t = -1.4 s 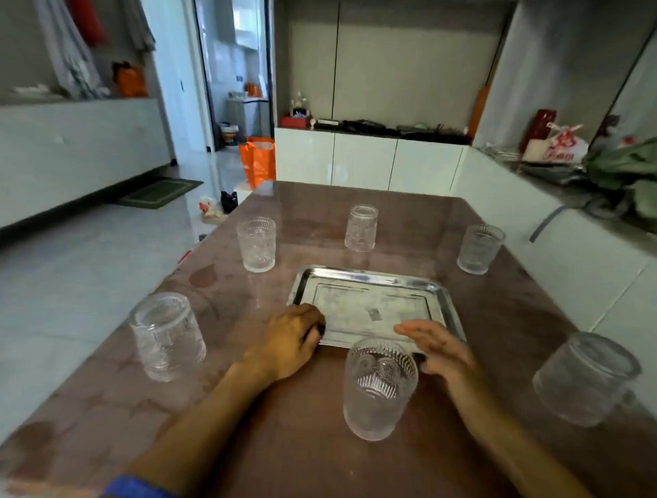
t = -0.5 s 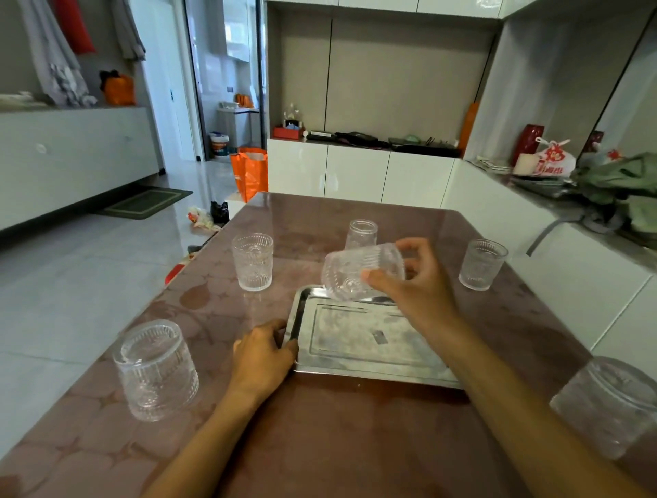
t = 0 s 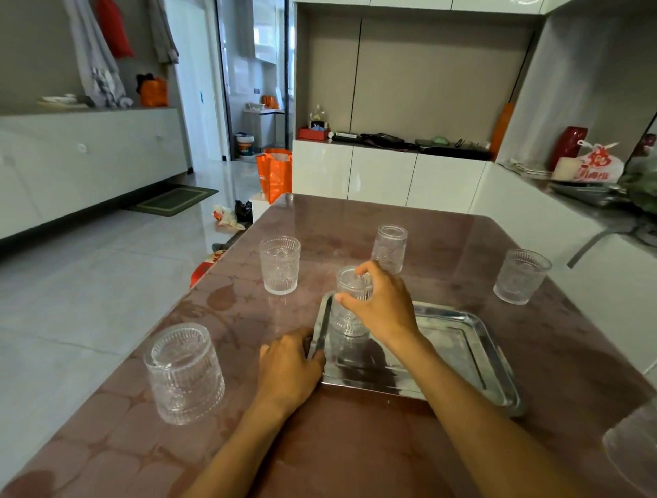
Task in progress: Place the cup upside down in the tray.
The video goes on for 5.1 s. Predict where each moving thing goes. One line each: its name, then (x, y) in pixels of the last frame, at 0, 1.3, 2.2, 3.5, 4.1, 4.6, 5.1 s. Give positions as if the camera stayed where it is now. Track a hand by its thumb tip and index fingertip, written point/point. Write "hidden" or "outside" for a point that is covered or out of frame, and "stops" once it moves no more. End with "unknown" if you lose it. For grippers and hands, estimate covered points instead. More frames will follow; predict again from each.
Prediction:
clear ribbed glass cup: (185, 374) (405, 309) (398, 304) stops
clear ribbed glass cup: (637, 448) (637, 448) outside (445, 312) stops
clear ribbed glass cup: (280, 265) (280, 265) (280, 265) (280, 265) (279, 264) (321, 268) (348, 339)
left hand: (327, 343)/(326, 338) (329, 350)/(319, 333) (336, 353)/(320, 335) (330, 357)/(322, 334) (301, 286)/(274, 268) (324, 279)/(303, 246) (383, 347)/(363, 306)
right hand: (335, 297)/(354, 277) (380, 323)/(416, 292) (640, 431)/outside (430, 312)/(460, 282) (386, 380)/(384, 372) (403, 373)/(404, 364) (412, 367)/(419, 349)

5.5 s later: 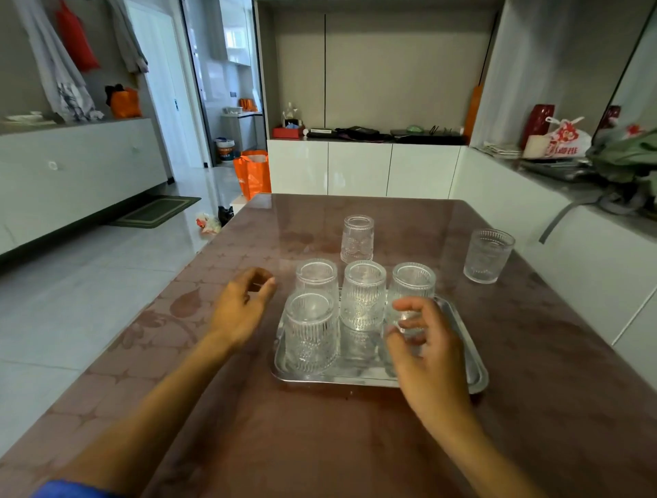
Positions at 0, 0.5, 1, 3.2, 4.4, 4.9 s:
clear ribbed glass cup: (357, 238) (353, 239) (355, 222) (365, 331) stops
clear ribbed glass cup: (488, 256) (488, 256) (488, 256) (488, 253) (419, 338) (420, 335)
left hand: (278, 284)/(276, 279) (276, 298)/(267, 281) (276, 298)/(265, 283) (273, 311)/(270, 289) (288, 318)/(291, 294) (294, 358)/(301, 277)
right hand: (384, 320)/(390, 300) (349, 235)/(355, 196) (343, 214)/(370, 188) (460, 266)/(503, 249) (400, 348)/(418, 295) (433, 376)/(420, 294)

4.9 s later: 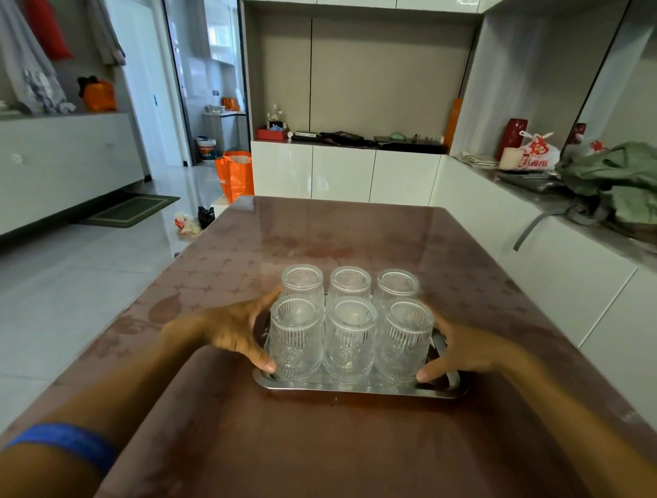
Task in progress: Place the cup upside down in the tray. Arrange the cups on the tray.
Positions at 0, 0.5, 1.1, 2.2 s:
left hand: (279, 365)/(287, 283) (277, 321)/(291, 262) (300, 352)/(327, 266) (285, 378)/(295, 289)
right hand: (416, 381)/(404, 300) (427, 341)/(421, 271) (354, 346)/(333, 262) (412, 379)/(407, 297)

